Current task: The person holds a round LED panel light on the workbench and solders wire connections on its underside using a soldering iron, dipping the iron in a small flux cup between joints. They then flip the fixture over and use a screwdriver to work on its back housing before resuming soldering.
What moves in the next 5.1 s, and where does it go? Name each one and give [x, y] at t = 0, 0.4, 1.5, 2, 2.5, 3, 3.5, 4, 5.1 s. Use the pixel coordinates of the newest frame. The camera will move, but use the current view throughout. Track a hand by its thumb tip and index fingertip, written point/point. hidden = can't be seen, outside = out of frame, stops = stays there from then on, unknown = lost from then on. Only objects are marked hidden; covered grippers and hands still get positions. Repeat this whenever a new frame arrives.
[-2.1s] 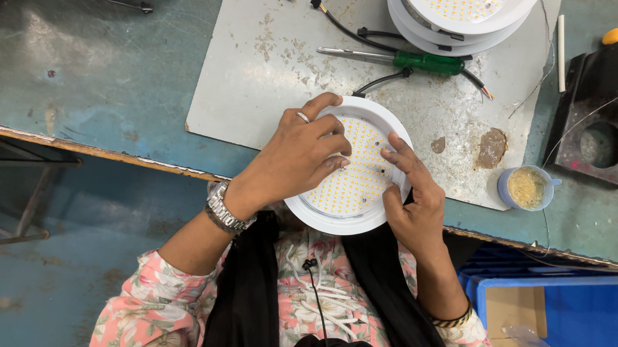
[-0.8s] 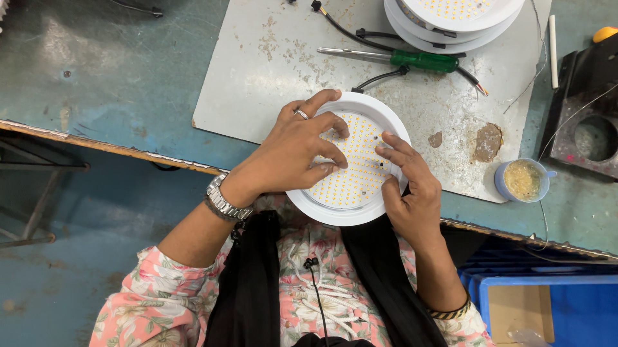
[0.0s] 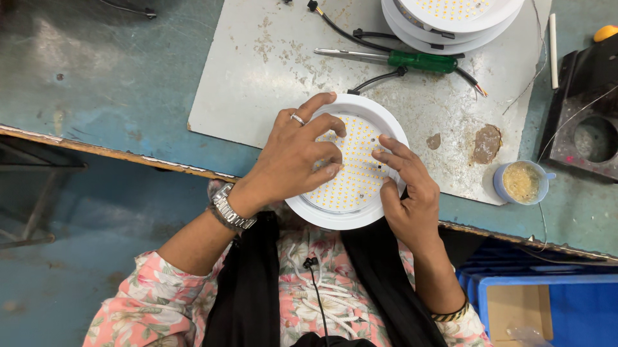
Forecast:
round white LED panel light: [346, 161] [344, 161] [345, 162] [343, 167] [356, 167] [368, 166] [372, 165] [372, 164] [365, 165]
small blue flux cup: [521, 182] [521, 182] [521, 182] [521, 182] [527, 182] [385, 181] [368, 170] [366, 168] [518, 179]
left hand: [338, 170]/[331, 166] [329, 169]/[331, 167] [333, 167]/[329, 165] [334, 171]/[330, 168] [348, 170]/[345, 165] [356, 170]/[351, 163] [356, 168]/[355, 160] [357, 170]/[354, 162] [355, 167]/[350, 163]
right hand: [392, 182]/[378, 153] [390, 182]/[376, 155] [386, 181]/[380, 158] [512, 212]/[578, 201] [497, 188]/[607, 171] [389, 205]/[462, 152] [380, 195]/[437, 145] [377, 191]/[430, 143] [497, 192]/outside

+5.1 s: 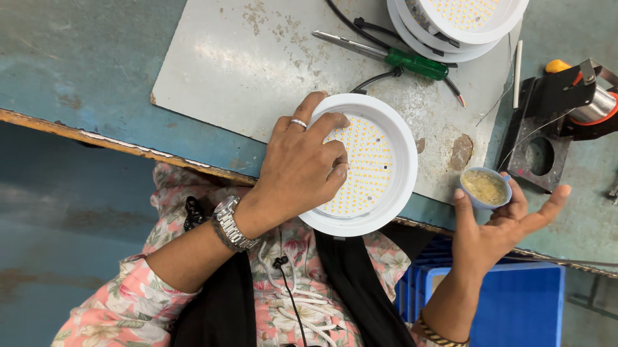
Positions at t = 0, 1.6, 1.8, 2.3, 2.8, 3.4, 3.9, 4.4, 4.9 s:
round white LED panel light: [351, 164] [344, 164] [345, 163] [345, 163] [347, 164] [336, 170] [352, 163] stops
blue-handled soldering iron: hidden [578, 156] [578, 156] [579, 156] [579, 156] [523, 214] [488, 205] [472, 201] [458, 215]
right hand: [456, 196]/[558, 198] [611, 182]/[584, 183] unknown

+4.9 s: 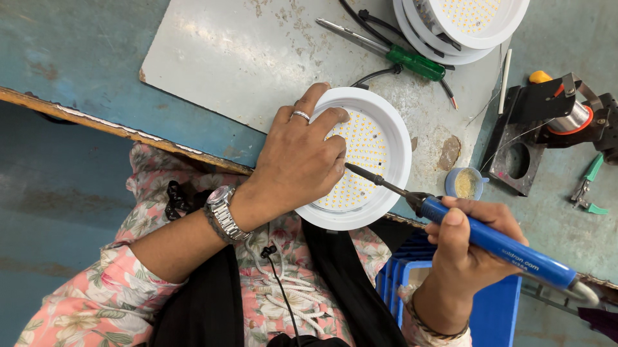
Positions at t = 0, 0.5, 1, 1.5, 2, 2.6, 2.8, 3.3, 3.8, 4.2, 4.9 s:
round white LED panel light: [347, 158] [346, 159] [346, 159] [347, 158] [348, 164] [342, 165] [341, 166] [327, 168] [325, 130] [335, 161] [334, 172]
blue-handled soldering iron: [444, 214] [455, 218] [444, 211] [461, 214] [472, 193] [414, 161] [430, 136] [404, 189] [421, 187] [443, 170] [447, 156]
left hand: [337, 158]/[330, 152] [338, 159]/[330, 152] [337, 158]/[330, 152] [338, 159]/[331, 152] [326, 156]/[335, 144] [315, 164]/[321, 159] [319, 183]/[323, 171] [318, 172]/[312, 167] [320, 139]/[315, 130] [317, 164]/[316, 159] [319, 174]/[319, 171]
right hand: [459, 207]/[457, 212] [477, 216]/[472, 218] [462, 206]/[459, 210] [488, 212]/[491, 216] [484, 233]/[494, 207] [409, 198]/[426, 169] [418, 177]/[438, 147] [399, 226]/[420, 199] [335, 205]/[397, 204] [360, 188]/[426, 185] [379, 172]/[424, 167]

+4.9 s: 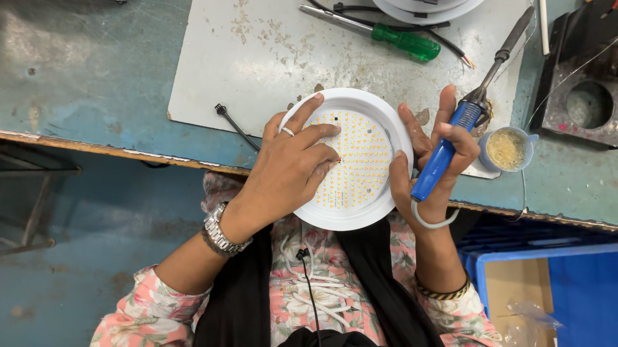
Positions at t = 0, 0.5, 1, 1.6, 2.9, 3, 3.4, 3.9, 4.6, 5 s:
round white LED panel light: [345, 159] [348, 158] [348, 158] [348, 157] [345, 159] [345, 158] [340, 160] [332, 164] [348, 156] [347, 155]
small blue flux cup: [506, 149] [506, 149] [506, 149] [506, 149] [506, 149] [506, 149] [506, 149] [503, 149] [373, 157] [365, 156]
blue-handled soldering iron: [467, 114] [467, 111] [468, 115] [468, 117] [464, 123] [471, 131] [612, 184] [593, 159] [447, 125] [435, 128]
left hand: [331, 164]/[331, 161] [333, 162]/[339, 159] [338, 169]/[338, 168] [340, 168]/[338, 164] [335, 165]/[328, 166] [335, 165]/[329, 164] [330, 166]/[324, 164] [329, 165]/[324, 153] [338, 163]/[331, 148] [338, 162]/[332, 146]
right hand: [398, 151]/[437, 132] [401, 152]/[439, 134] [402, 155]/[442, 136] [404, 158]/[440, 140] [397, 160]/[437, 142] [399, 167]/[446, 152] [486, 178]/[576, 174] [471, 165]/[567, 157] [378, 184]/[412, 154] [371, 179]/[398, 158]

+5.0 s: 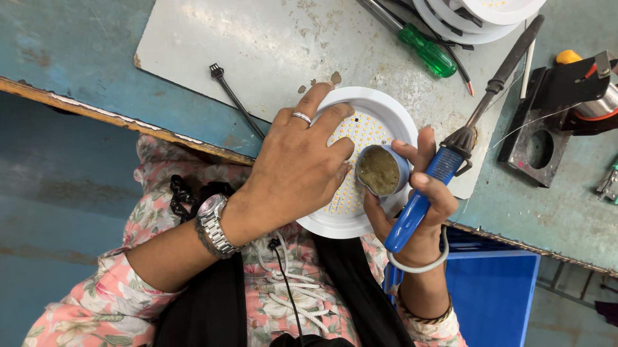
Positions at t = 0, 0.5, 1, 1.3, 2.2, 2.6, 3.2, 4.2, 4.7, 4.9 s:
small blue flux cup: [382, 171] [380, 171] [378, 173] [378, 174] [419, 185] [495, 195] [507, 194] [519, 194] stops
blue-handled soldering iron: [451, 156] [442, 159] [442, 162] [443, 161] [492, 185] [568, 218] [545, 227] [476, 218] [469, 206] [467, 207]
left hand: [342, 166]/[340, 148] [342, 167]/[339, 147] [342, 165]/[342, 146] [343, 166]/[339, 147] [342, 166]/[336, 151] [342, 166]/[333, 155] [336, 165]/[327, 162] [339, 161]/[333, 155] stops
right hand: [366, 187]/[417, 180] [364, 187]/[406, 183] [363, 188]/[405, 184] [364, 187]/[408, 184] [387, 198]/[460, 202] [449, 200]/[541, 225] [470, 202]/[545, 221] [486, 216]/[509, 212] [468, 195]/[471, 194] [463, 195]/[479, 197]

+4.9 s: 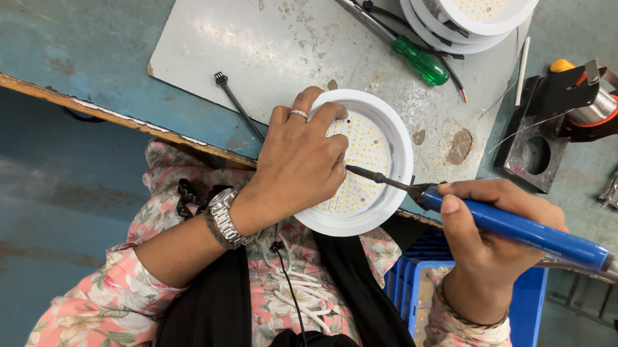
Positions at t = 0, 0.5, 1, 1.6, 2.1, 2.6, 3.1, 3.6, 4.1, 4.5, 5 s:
blue-handled soldering iron: [454, 204] [471, 207] [512, 211] [591, 147] [584, 137] [541, 162] [473, 202] [467, 196] [477, 199] [479, 199] [498, 203]
right hand: [448, 192]/[466, 195] [473, 195]/[490, 206] [539, 208]/[545, 213] [613, 155]/[594, 166] [611, 140]/[587, 147] unknown

